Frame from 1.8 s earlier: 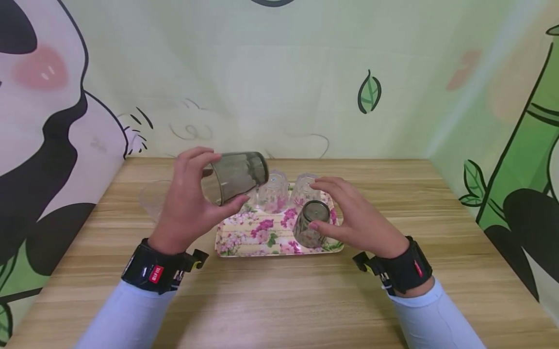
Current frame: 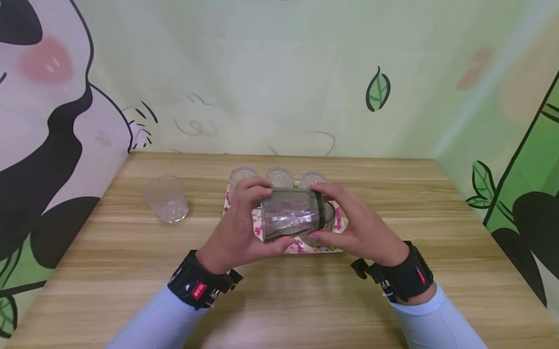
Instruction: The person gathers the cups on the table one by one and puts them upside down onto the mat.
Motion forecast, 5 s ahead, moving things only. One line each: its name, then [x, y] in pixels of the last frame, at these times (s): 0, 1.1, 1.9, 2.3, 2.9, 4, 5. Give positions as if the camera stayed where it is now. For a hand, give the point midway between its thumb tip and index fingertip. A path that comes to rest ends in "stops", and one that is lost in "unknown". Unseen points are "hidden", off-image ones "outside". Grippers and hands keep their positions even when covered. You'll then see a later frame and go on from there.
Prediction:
smoky gray glass cup: [291, 213] [288, 210] [282, 217] [281, 221] stops
left hand: [279, 214] [266, 196] [260, 191] [260, 191] [262, 194] [272, 197] [265, 194]
right hand: [305, 210] [292, 208] [277, 204] [275, 207] [273, 210] [306, 193] [302, 199]

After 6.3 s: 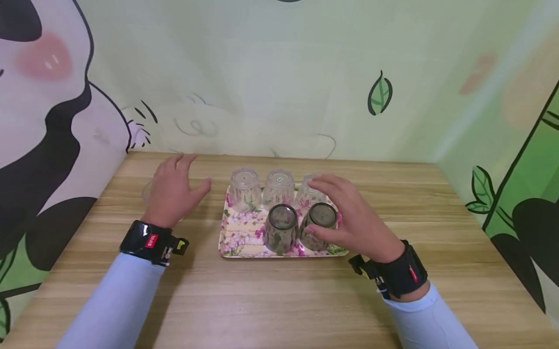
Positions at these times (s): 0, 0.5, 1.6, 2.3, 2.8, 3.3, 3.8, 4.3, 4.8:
clear faceted glass cup: [162, 198] [162, 198] [169, 200] [182, 184] [209, 182] [237, 187] [262, 205] [282, 220] [289, 228]
left hand: [207, 168] [200, 167] [186, 184] [193, 171] [210, 171] [229, 174] [254, 195] [269, 209] [273, 216]

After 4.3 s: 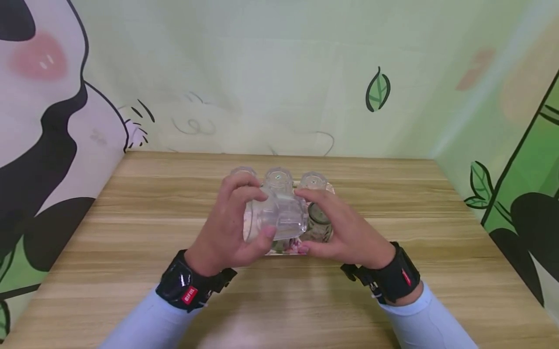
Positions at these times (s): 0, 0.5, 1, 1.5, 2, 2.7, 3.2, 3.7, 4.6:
clear faceted glass cup: [276, 217] [283, 223] [283, 219] [282, 214] [267, 213] [253, 206] [242, 212] [239, 219] [238, 222]
left hand: [266, 207] [271, 214] [271, 214] [248, 199] [221, 175] [212, 166] [212, 165] [212, 165] [222, 165]
right hand: [293, 216] [292, 219] [294, 215] [297, 211] [282, 209] [252, 201] [241, 199] [233, 205] [230, 207]

